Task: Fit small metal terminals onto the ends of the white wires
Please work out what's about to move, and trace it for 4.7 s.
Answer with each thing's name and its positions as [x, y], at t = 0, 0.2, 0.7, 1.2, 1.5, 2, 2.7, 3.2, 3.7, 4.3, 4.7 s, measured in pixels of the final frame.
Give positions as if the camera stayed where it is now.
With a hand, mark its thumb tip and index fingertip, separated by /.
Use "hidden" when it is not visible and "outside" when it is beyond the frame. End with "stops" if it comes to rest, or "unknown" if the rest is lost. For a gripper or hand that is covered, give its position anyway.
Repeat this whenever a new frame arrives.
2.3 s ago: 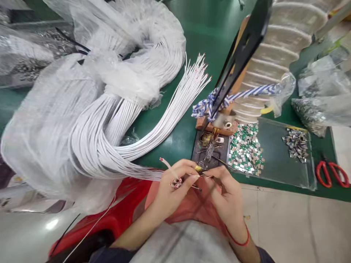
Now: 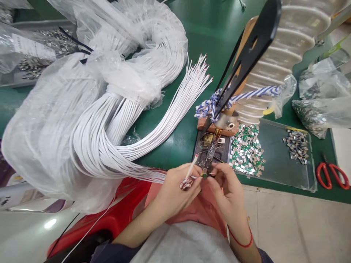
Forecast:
bunch of white wires: [185, 184] [185, 176] [184, 173] [185, 174] [185, 172] [180, 175] [180, 200] [175, 196] [187, 209] [187, 202] [170, 185]
small green and metal connector: [205, 175] [204, 169] [205, 165] [204, 165] [205, 164] [200, 165] [201, 191] [219, 198] hidden hidden hidden
left hand: [197, 177]/[199, 186] [196, 172]/[196, 180] [197, 168]/[197, 176] [197, 168]/[198, 176] [197, 166]/[197, 175] [194, 167]/[193, 176] [196, 191]/[195, 202] [195, 191]/[201, 200] [217, 226]/[205, 220] [212, 209]/[204, 209] [200, 185]/[200, 185]
right hand: [211, 177]/[209, 169] [218, 172]/[216, 178] [211, 169]/[210, 175] [208, 170]/[208, 174] [209, 169]/[209, 172] [218, 170]/[218, 173] [203, 189]/[202, 193] [217, 196]/[217, 204] [195, 208]/[193, 205] [208, 198]/[206, 210] [219, 182]/[218, 192]

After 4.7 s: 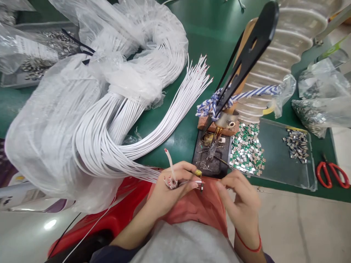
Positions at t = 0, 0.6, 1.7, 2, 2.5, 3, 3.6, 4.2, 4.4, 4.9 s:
bunch of white wires: [171, 183] [182, 176] stops
small green and metal connector: hidden [235, 159] [206, 173] [206, 173] [205, 172] stops
left hand: [200, 183]/[201, 183] [206, 175]/[206, 183] [199, 171]/[200, 179] [200, 171]/[202, 179] [200, 171]/[201, 179] [199, 170]/[200, 179] [198, 166]/[202, 175] stops
right hand: [220, 180]/[218, 190] [236, 159]/[236, 163] [210, 176]/[206, 171] [209, 177]/[205, 171] [210, 176]/[205, 172] [209, 175]/[209, 168] [216, 168]/[215, 171] [214, 169]/[213, 174] [213, 169]/[213, 174] [211, 170]/[211, 174]

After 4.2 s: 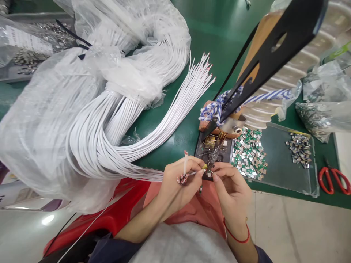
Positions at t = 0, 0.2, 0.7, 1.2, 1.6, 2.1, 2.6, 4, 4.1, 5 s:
bunch of white wires: [182, 179] [182, 180] [181, 180] [182, 179] [178, 196] [185, 206] [180, 206] [180, 175] stops
small green and metal connector: [209, 174] [209, 174] [208, 176] [209, 176] [204, 185] [208, 198] [207, 194] [206, 166] stops
left hand: [200, 170]/[203, 179] [200, 170]/[203, 180] [200, 171]/[202, 180] [200, 171]/[202, 180] [199, 188]/[201, 195] [205, 198]/[204, 212] [203, 197]/[204, 207] [205, 166]/[201, 179] [206, 166]/[201, 178] [200, 167]/[200, 177]
right hand: [215, 174]/[214, 179] [214, 174]/[214, 179] [212, 175]/[212, 179] [212, 176]/[212, 179] [208, 185]/[204, 188] [209, 194]/[204, 194] [206, 196]/[203, 192] [212, 172]/[213, 179] [211, 173]/[213, 180] [213, 174]/[211, 177]

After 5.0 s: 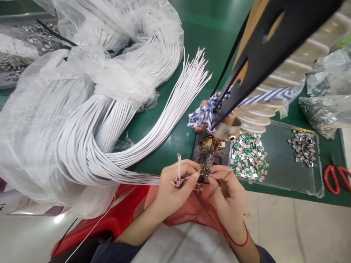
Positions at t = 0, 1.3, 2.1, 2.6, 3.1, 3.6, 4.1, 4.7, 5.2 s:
bunch of white wires: [177, 183] [176, 212] [166, 213] [173, 207] [176, 205] [178, 230] [186, 225] [179, 223] [178, 200]
small green and metal connector: [202, 171] [198, 200] hidden hidden hidden hidden hidden hidden hidden
left hand: [197, 172]/[198, 183] [198, 205]/[197, 216] [181, 209]/[188, 220] [190, 198]/[193, 210] [193, 200]/[201, 216] outside/[196, 240] [209, 230]/[216, 225] [203, 221]/[194, 233] [206, 195]/[206, 200]
right hand: [211, 178]/[209, 182] [202, 198]/[201, 202] [200, 219]/[200, 222] [181, 223]/[179, 224] [184, 228]/[183, 236] [202, 219]/[201, 222] [198, 231]/[190, 225] [206, 214]/[201, 221] [210, 196]/[206, 204]

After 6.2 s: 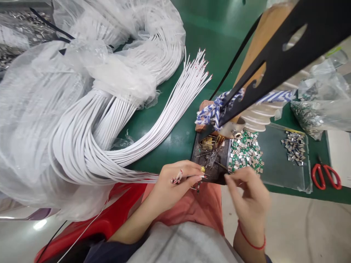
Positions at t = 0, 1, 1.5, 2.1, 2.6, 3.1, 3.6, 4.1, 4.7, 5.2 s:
small green and metal connector: hidden [215, 181] [207, 177] stops
left hand: [204, 176]/[206, 180] [205, 181]/[208, 187] [203, 176]/[204, 184] [198, 175]/[201, 183] stops
right hand: [227, 175]/[228, 183] [217, 181]/[217, 186] [210, 180]/[207, 179] [208, 179]/[208, 176] [209, 176]/[211, 181] [210, 176]/[212, 182] [207, 179]/[209, 183] [213, 177]/[215, 184] [211, 176]/[211, 181] [211, 176]/[211, 181]

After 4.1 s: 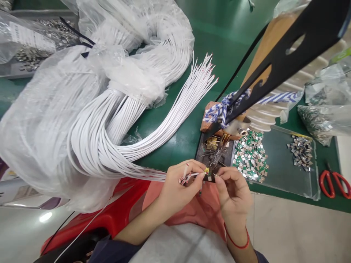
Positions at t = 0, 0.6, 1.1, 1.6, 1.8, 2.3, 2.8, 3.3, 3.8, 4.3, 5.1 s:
bunch of white wires: [183, 180] [184, 180] [182, 180] [181, 182] [178, 187] [183, 195] [180, 200] [183, 195] [182, 176] [179, 172] [180, 173]
small green and metal connector: [210, 178] [210, 176] [209, 176] [208, 176] [208, 181] [209, 190] [210, 194] [208, 188] [206, 172] [208, 168] [209, 168]
left hand: [202, 173]/[205, 181] [203, 171]/[205, 179] [202, 170]/[204, 179] [202, 175]/[205, 181] [201, 180]/[205, 186] [204, 186]/[203, 200] [209, 204]/[203, 213] [203, 188]/[207, 194] [203, 172]/[202, 181] [204, 170]/[205, 178] [204, 170]/[204, 178]
right hand: [217, 177]/[218, 184] [214, 175]/[214, 180] [214, 176]/[214, 179] [210, 178]/[209, 177] [211, 181]/[208, 182] [211, 190]/[208, 186] [208, 198]/[212, 200] [209, 185]/[210, 196] [215, 176]/[215, 182] [213, 173]/[214, 179] [211, 174]/[211, 178]

